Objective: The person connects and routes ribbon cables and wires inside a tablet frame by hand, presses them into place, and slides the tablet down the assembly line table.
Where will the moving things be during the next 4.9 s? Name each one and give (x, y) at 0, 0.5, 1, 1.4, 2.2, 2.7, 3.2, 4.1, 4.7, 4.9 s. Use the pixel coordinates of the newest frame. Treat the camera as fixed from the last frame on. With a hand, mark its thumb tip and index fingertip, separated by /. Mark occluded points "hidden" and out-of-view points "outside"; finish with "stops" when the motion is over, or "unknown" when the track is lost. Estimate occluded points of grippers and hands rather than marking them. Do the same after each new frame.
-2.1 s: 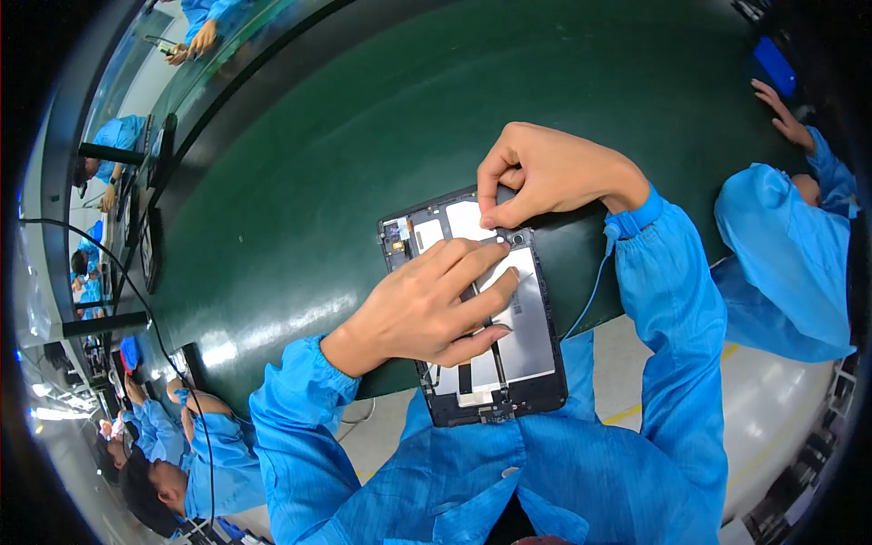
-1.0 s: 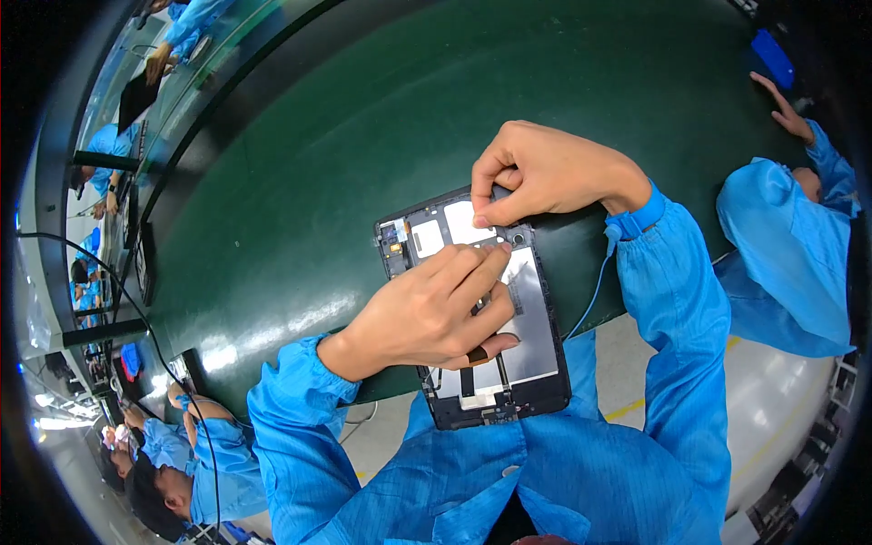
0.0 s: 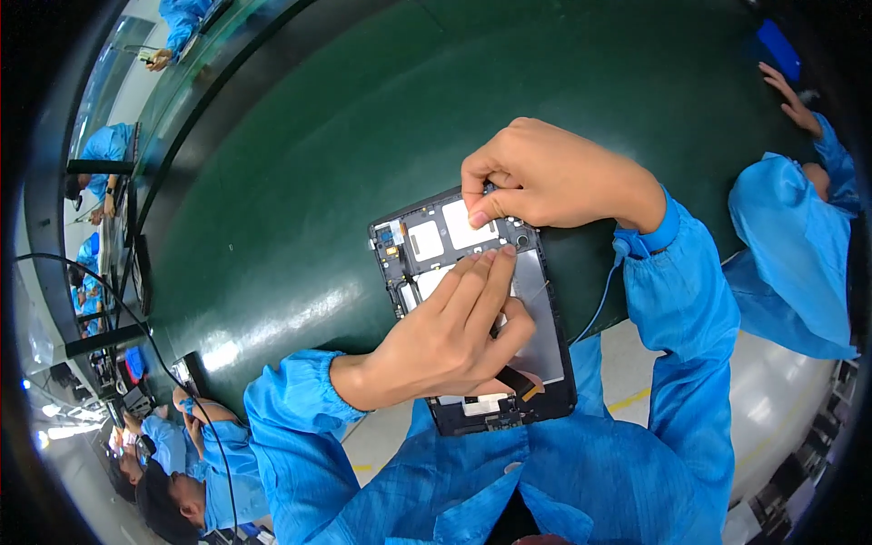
open black tablet frame with ribbon cables: (474, 312) (474, 313) (471, 325) (461, 339) (471, 322) (476, 325) (487, 326) (476, 322) (484, 319) (485, 317)
left hand: (514, 361)/(498, 305) (532, 377)/(489, 306) (502, 339)/(470, 286) (420, 399)/(420, 374) (459, 412)/(430, 393) (453, 414)/(437, 385) (453, 410)/(439, 370) (445, 392)/(434, 349) (445, 386)/(431, 345) (442, 378)/(430, 348)
right hand: (484, 220)/(483, 209) (475, 222)/(480, 206) (472, 178)/(471, 170) (476, 219)/(466, 206) (480, 337)/(462, 329) (474, 276)/(457, 270) (467, 278)/(454, 273) (458, 278)/(456, 272) stops

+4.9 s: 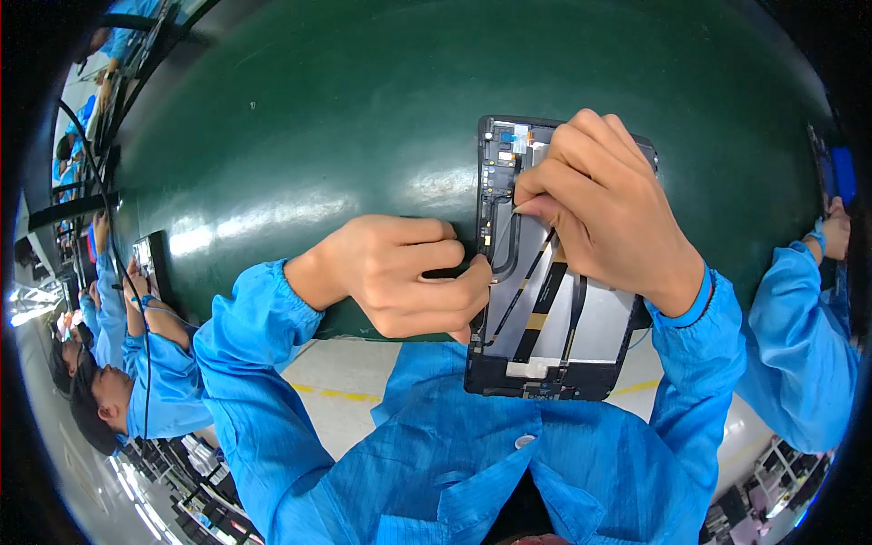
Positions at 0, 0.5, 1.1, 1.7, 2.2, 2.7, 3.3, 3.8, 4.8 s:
open black tablet frame with ribbon cables: (561, 262) (565, 269) (563, 276) (562, 273) (562, 273) (564, 273) (524, 32) outside outside
left hand: (468, 318)/(469, 279) (480, 313)/(473, 249) (480, 270)/(479, 218) (479, 255)/(482, 193) (473, 270)/(488, 190) (494, 369)/(535, 304) (504, 130)/(558, 85) outside (417, 9)/outside
right hand: (527, 210)/(536, 196) (521, 207)/(531, 195) (518, 196)/(525, 184) (527, 183)/(524, 171) (528, 188)/(523, 178) (572, 133)/(562, 112) (651, 61)/(658, 58) (642, 78)/(644, 51) (606, 79)/(624, 80)

